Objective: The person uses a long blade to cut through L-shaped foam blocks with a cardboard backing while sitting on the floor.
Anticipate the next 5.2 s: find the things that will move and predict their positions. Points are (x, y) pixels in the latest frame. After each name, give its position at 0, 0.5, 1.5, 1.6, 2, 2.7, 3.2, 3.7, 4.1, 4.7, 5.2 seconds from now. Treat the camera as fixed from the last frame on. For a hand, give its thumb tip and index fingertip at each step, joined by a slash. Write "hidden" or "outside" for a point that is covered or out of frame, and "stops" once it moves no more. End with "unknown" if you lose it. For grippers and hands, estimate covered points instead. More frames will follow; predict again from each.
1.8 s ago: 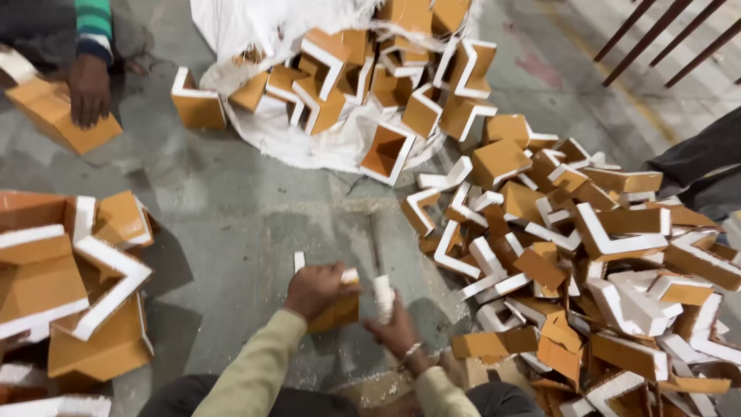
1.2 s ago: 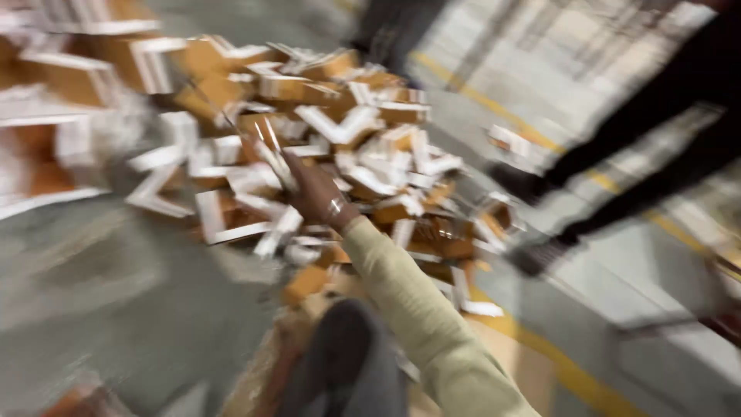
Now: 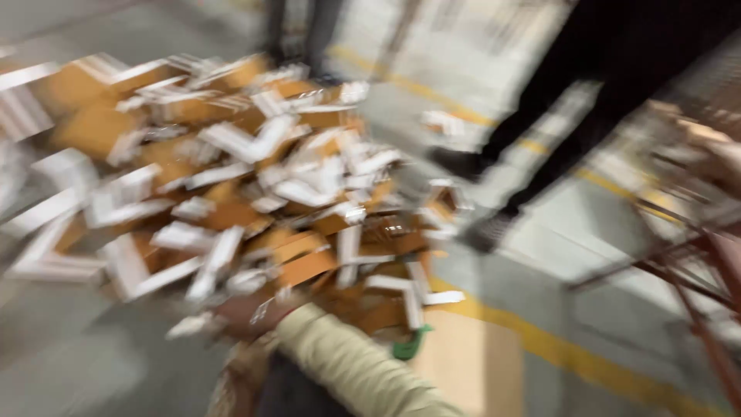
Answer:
long blade with white wrapped handle: (191, 326) (219, 300) (52, 215) (68, 243) (156, 372) (143, 281) (137, 281) (114, 351) outside outside outside
right hand: (212, 341)/(201, 316) (251, 315)/(246, 281) (84, 241)/(99, 238) (94, 262)/(117, 260) (198, 362)/(204, 354) (181, 320)/(189, 319) (168, 313)/(177, 308) (153, 384)/(167, 375) outside outside outside

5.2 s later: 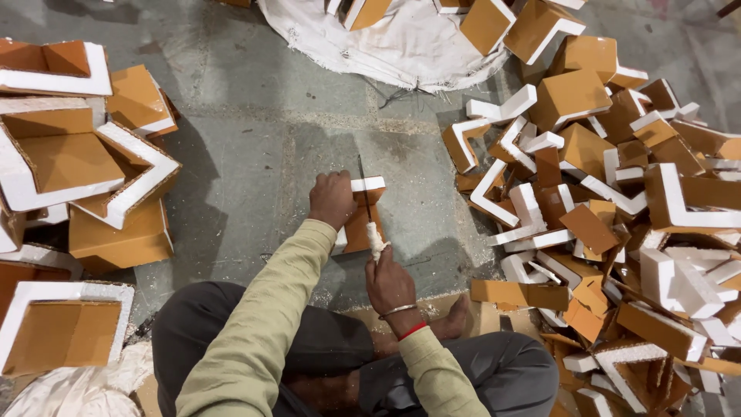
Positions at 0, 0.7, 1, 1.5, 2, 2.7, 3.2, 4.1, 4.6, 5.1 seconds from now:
long blade with white wrapped handle: (369, 220) (362, 201) (371, 227) (369, 224) (376, 222) (370, 223) (367, 215) (359, 193) (366, 216) (370, 230)
right hand: (370, 259)/(386, 248) (366, 239)/(379, 235) (378, 259)/(391, 253) (376, 271)/(391, 261) (380, 267)/(392, 260) (375, 265)/(386, 259) (371, 260)/(384, 250) (369, 240)/(380, 235) (372, 254)/(381, 248) (375, 265)/(385, 254)

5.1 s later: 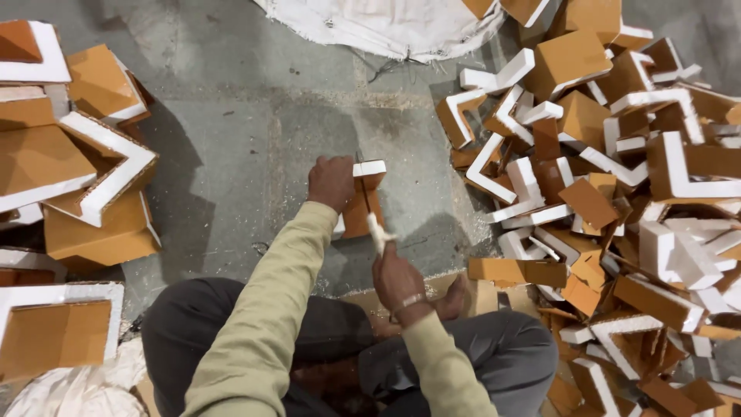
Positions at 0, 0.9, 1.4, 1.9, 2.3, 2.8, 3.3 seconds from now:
long blade with white wrapped handle: (370, 214) (364, 185) (361, 185) (368, 209) (362, 207) (368, 229) (370, 232)
right hand: (377, 249)/(387, 238) (376, 230)/(383, 222) (373, 222)/(377, 217) (374, 241)/(381, 235) (370, 242)/(378, 237) (373, 269)/(383, 265) (374, 269)/(385, 267)

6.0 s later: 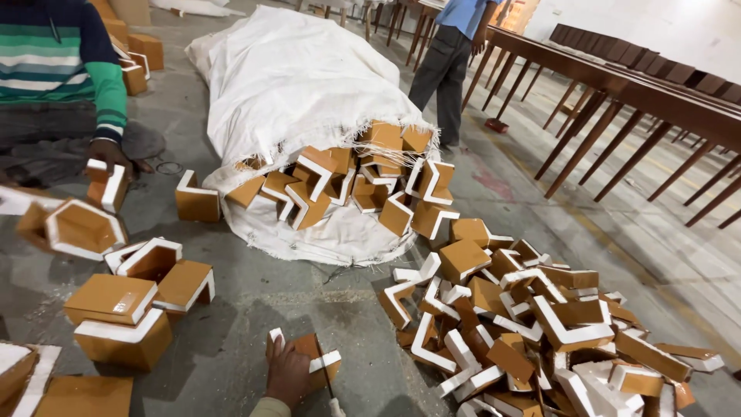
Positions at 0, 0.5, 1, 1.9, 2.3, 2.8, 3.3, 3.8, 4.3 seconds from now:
long blade with white wrapped handle: hidden hidden (331, 403) (311, 391) outside (314, 413) (310, 404) (307, 396) (313, 398)
foam corner block with brown cardboard: (303, 359) (303, 361) (296, 365) (286, 372) (287, 373) (288, 368) (286, 366) (290, 365) (295, 364)
left hand: (306, 371)/(304, 371) (304, 376)/(305, 359) (299, 368)/(300, 370) (288, 384)/(289, 382) (287, 384)/(290, 383) (287, 388)/(288, 383) (287, 388)/(285, 381) (295, 383)/(294, 376) (297, 383)/(294, 375)

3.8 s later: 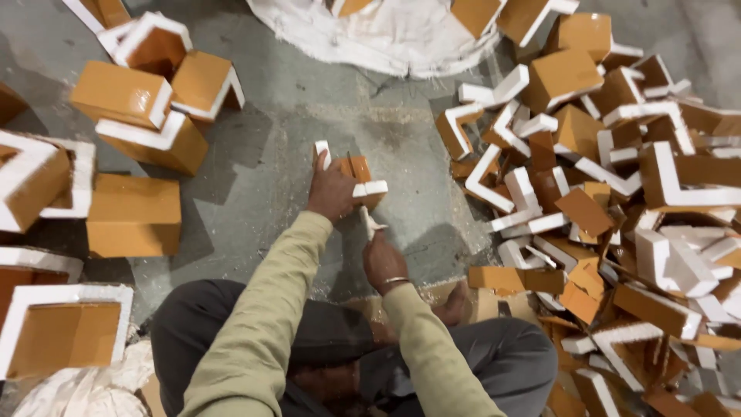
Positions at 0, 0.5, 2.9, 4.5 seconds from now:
long blade with white wrapped handle: (364, 211) (368, 212) (379, 239) (411, 219)
foam corner block with brown cardboard: (348, 180) (352, 182) (355, 211) (312, 229)
left hand: (352, 197)/(351, 191) (354, 197)/(352, 189) (399, 185)/(370, 184) (339, 213)/(321, 194)
right hand: (369, 243)/(380, 234) (373, 244)/(383, 231) (390, 294)/(397, 286) (419, 260)/(424, 258)

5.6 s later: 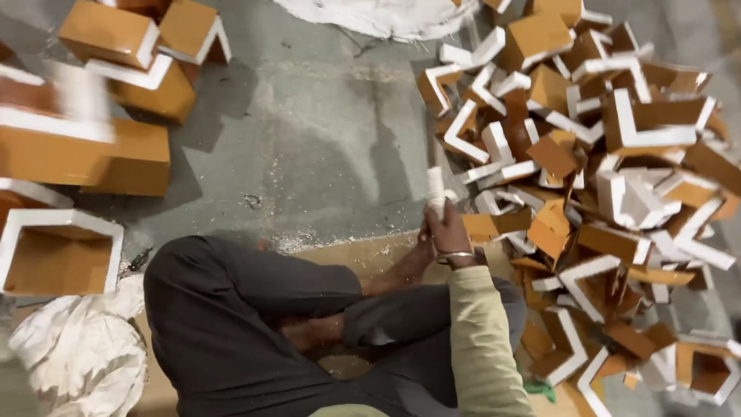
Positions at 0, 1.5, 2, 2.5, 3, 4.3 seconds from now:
long blade with white wrapped handle: (434, 171) (464, 160) (439, 163) (420, 165) (383, 200) (349, 59)
foam corner block with glossy orange lining: hidden (396, 209) outside outside outside hidden
right hand: (430, 206)/(434, 206) (431, 198)/(444, 186) unknown

